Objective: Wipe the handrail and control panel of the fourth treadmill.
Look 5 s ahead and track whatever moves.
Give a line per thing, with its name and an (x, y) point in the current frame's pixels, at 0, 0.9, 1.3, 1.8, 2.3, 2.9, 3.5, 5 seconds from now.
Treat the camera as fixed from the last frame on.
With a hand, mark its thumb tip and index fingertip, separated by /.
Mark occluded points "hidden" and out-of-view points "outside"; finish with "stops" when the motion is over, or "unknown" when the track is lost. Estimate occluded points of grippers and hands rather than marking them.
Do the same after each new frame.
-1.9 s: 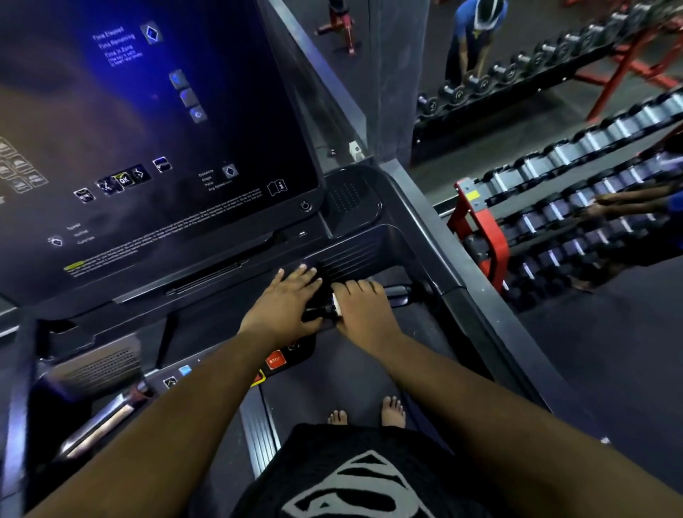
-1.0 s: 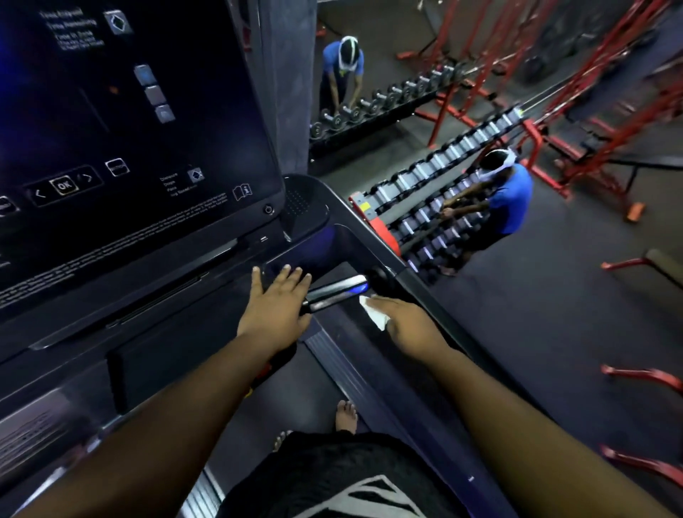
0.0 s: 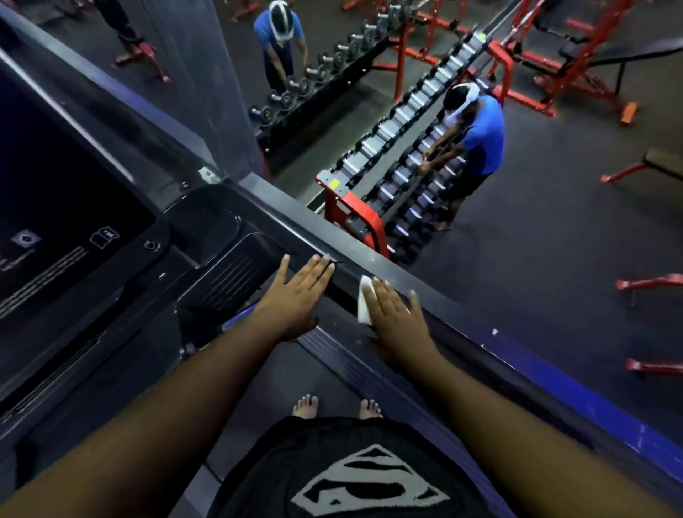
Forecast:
white folded wipe: (367, 300) (368, 299) (456, 356) (510, 402) (519, 409) (536, 427) (544, 433) (516, 414)
left hand: (320, 317)/(328, 260) (331, 321)/(344, 268) (361, 355)/(383, 303) (400, 403)/(439, 347) (419, 407)/(460, 358) (415, 404)/(457, 358) (417, 406)/(458, 358) (437, 420)/(449, 357)
right hand: (359, 338)/(371, 282) (350, 327)/(377, 274) (438, 384)/(465, 347) (485, 445)/(510, 388) (497, 456)/(517, 391) (499, 474)/(541, 408) (518, 482)/(545, 413) (527, 456)/(492, 422)

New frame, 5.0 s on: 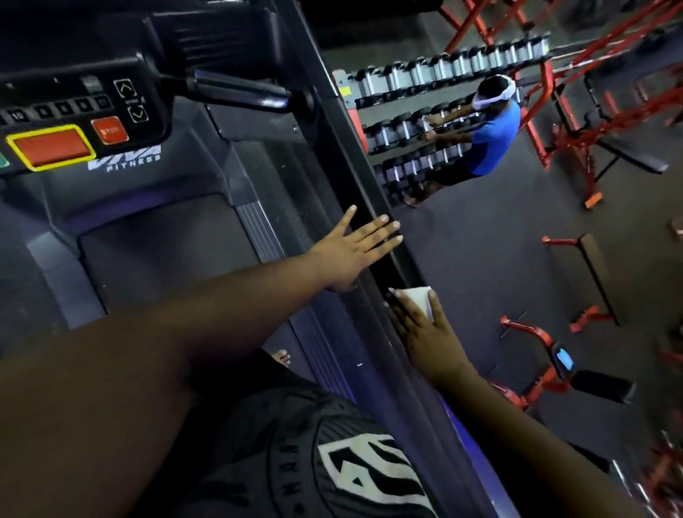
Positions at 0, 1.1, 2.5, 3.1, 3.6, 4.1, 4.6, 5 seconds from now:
white folded wipe: (416, 301) (390, 275) (337, 135) (350, 187) (360, 228) (381, 279) (418, 322) (429, 339)
left hand: (351, 282)/(394, 231) (330, 226)/(379, 194) (280, 131)/(318, 91) (278, 126)/(315, 80) (293, 154)/(341, 118) (335, 232)/(384, 204) (353, 283)/(404, 253) (350, 284)/(402, 256)
right hand: (407, 332)/(394, 302) (385, 307)/(372, 273) (330, 174)/(321, 133) (345, 229)/(330, 202) (371, 261)/(359, 239) (390, 310)/(376, 278) (420, 354)/(408, 319) (428, 370)/(421, 334)

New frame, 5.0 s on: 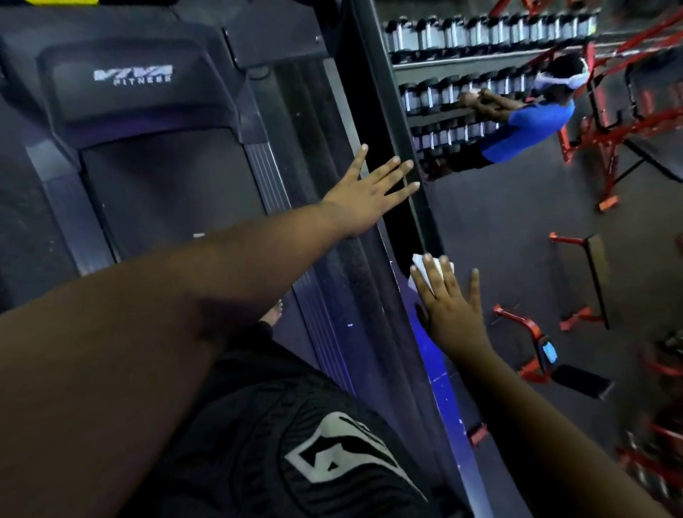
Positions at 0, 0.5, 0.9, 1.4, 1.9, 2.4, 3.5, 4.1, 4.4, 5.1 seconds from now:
white folded wipe: (428, 272) (408, 267) (423, 277) (379, 327) (214, 395) outside outside outside outside outside
left hand: (355, 204)/(414, 178) (358, 226)/(413, 197) (372, 275)/(417, 240) (383, 329)/(387, 332) (202, 410)/(210, 399) outside outside outside outside outside
right hand: (422, 304)/(420, 266) (418, 293)/(402, 270) (433, 301)/(423, 263) (371, 341)/(376, 299) (210, 408)/(227, 322) outside outside outside outside outside

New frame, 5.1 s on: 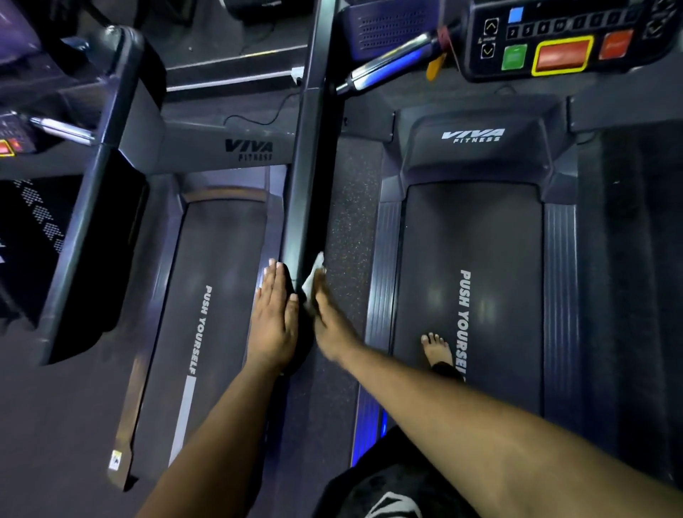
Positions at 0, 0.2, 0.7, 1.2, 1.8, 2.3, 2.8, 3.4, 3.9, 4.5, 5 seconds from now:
white folded wipe: (313, 277) (306, 322) (318, 361) (560, 445) outside outside outside outside outside outside outside
left hand: (291, 296)/(276, 265) (287, 315)/(268, 287) (305, 339)/(293, 311) (566, 452)/(547, 433) outside outside outside outside outside outside outside
right hand: (307, 307)/(320, 272) (301, 357)/(311, 315) (318, 357)/(317, 363) (588, 438)/(579, 442) outside outside outside outside outside outside outside

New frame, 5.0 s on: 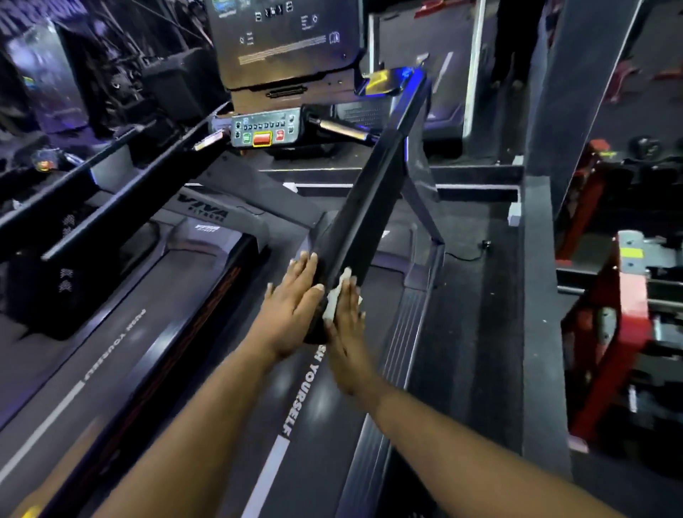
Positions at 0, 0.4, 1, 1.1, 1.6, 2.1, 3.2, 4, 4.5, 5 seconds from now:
white folded wipe: (337, 296) (332, 290) (326, 242) (331, 235) (363, 224) (372, 221) (351, 200) (384, 185) (383, 205) (381, 189)
left hand: (316, 286)/(313, 254) (313, 291)/(306, 250) (311, 291)/(288, 246) (312, 290)/(290, 246) (335, 285)/(319, 242) (359, 272)/(332, 229) (378, 251)/(340, 208) (378, 248)/(341, 207) (374, 242)/(342, 208) (375, 242)/(342, 206)
right hand: (327, 313)/(348, 280) (319, 311)/(338, 277) (316, 249)/(316, 232) (322, 244)/(320, 225) (347, 238)/(371, 216) (351, 228)/(379, 213) (344, 212)/(333, 201) (370, 191)/(389, 178) (373, 213)/(390, 207) (369, 189)/(390, 185)

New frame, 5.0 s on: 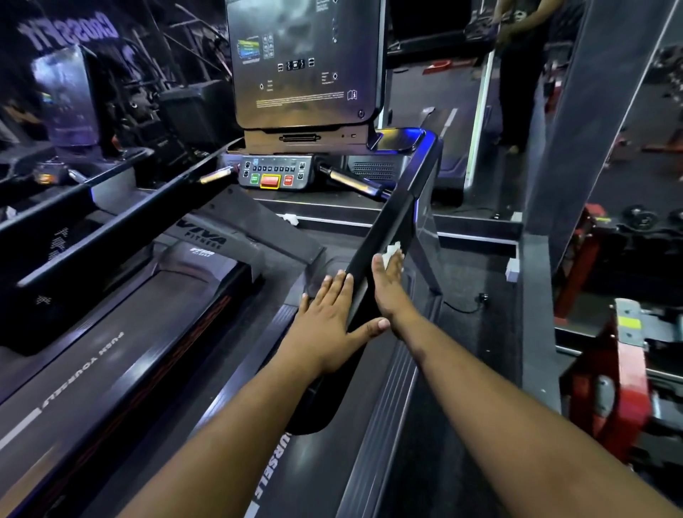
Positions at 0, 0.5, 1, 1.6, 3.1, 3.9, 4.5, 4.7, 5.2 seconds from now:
white folded wipe: (390, 254) (394, 246) (400, 252) (368, 258) (410, 174) (415, 180) (431, 192) (442, 161) (432, 197)
left hand: (383, 322)/(348, 272) (391, 308)/(354, 261) (395, 296)/(366, 255) (398, 286)/(357, 245) (430, 215)/(395, 191) (440, 199)/(401, 179) stops
right hand: (378, 255)/(399, 249) (378, 249)/(401, 242) (382, 255)/(400, 251) (367, 277)/(367, 246) (413, 190)/(400, 167) (415, 198)/(414, 174) (421, 202)/(431, 196) (440, 157)/(438, 169) (432, 194)/(435, 202)

